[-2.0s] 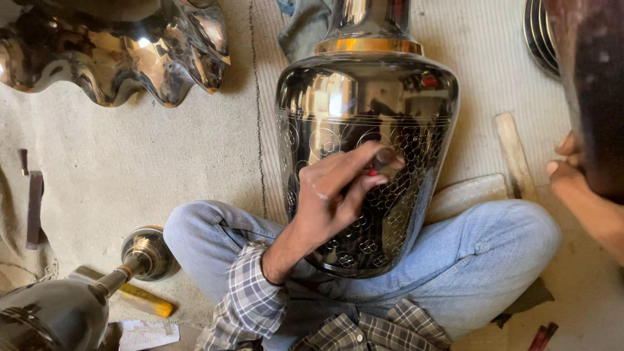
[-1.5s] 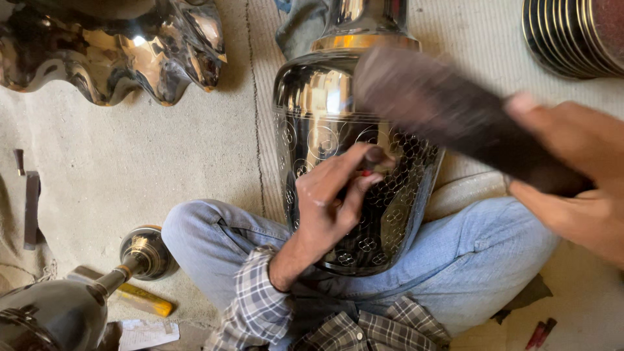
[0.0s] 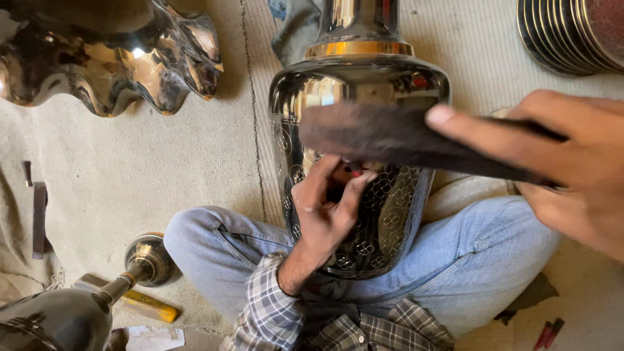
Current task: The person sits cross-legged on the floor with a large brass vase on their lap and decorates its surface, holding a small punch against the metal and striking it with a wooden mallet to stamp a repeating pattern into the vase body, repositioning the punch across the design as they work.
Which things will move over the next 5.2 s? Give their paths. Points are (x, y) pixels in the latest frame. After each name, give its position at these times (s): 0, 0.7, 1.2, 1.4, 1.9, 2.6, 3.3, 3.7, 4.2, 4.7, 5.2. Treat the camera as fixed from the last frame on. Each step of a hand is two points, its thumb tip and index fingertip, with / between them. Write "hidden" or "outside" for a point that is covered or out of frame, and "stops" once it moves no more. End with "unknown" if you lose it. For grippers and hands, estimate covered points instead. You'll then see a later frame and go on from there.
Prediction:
small metal punch with red band: (354, 170) (413, 182) (405, 178) (416, 163) (420, 179) (374, 161) (333, 168) (350, 164) (374, 158) (400, 149) (422, 181)
dark wooden mallet stick: (429, 141) (572, 183) (482, 188) (519, 185) (564, 188) (462, 137) (414, 134) (419, 151) (559, 98) (526, 187) (559, 253)
left hand: (362, 176)/(347, 154) (378, 186)/(428, 166) (389, 181)/(421, 161) (398, 168)/(433, 149) (388, 177)/(439, 169) (375, 168)/(376, 137) (352, 172)/(326, 156) (353, 176)/(320, 163) (379, 170)/(375, 137) (393, 165)/(410, 131) (394, 182)/(444, 174)
right hand: (504, 170)/(451, 123) (522, 226)/(540, 213) (501, 233)/(530, 178) (503, 228)/(550, 183) (503, 225)/(529, 203) (521, 183)/(496, 107) (517, 152)/(431, 119) (514, 160)/(429, 116) (530, 186)/(510, 126) (497, 222)/(528, 192) (498, 237)/(517, 238)

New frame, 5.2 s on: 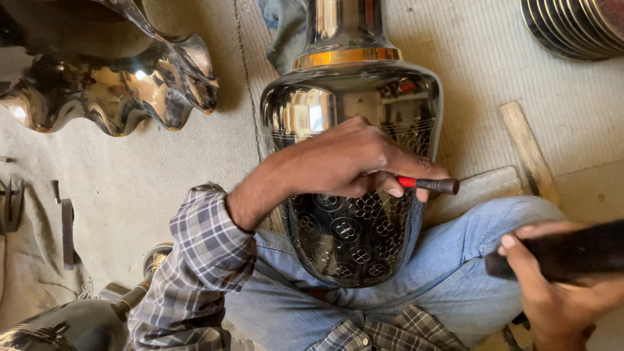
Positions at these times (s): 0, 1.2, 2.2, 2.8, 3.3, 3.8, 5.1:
small metal punch with red band: (423, 183) (326, 171) (388, 160) (423, 167) (429, 182) (386, 157) (392, 158)
dark wooden mallet stick: (580, 253) (391, 81) (466, 134) (509, 184) (562, 194) (579, 132) (476, 154)
left hand: (396, 185)/(446, 175) (351, 169)/(317, 157) (382, 170)/(394, 138) (398, 169)/(440, 155) (403, 185)/(450, 176) (374, 165)/(396, 135) (381, 167)/(395, 139)
right hand: (512, 237)/(533, 238) (492, 152)/(485, 85) (515, 193)/(526, 117) (476, 239)/(544, 189) (480, 237)/(555, 193) (511, 212)/(559, 163) (530, 208)/(539, 155)

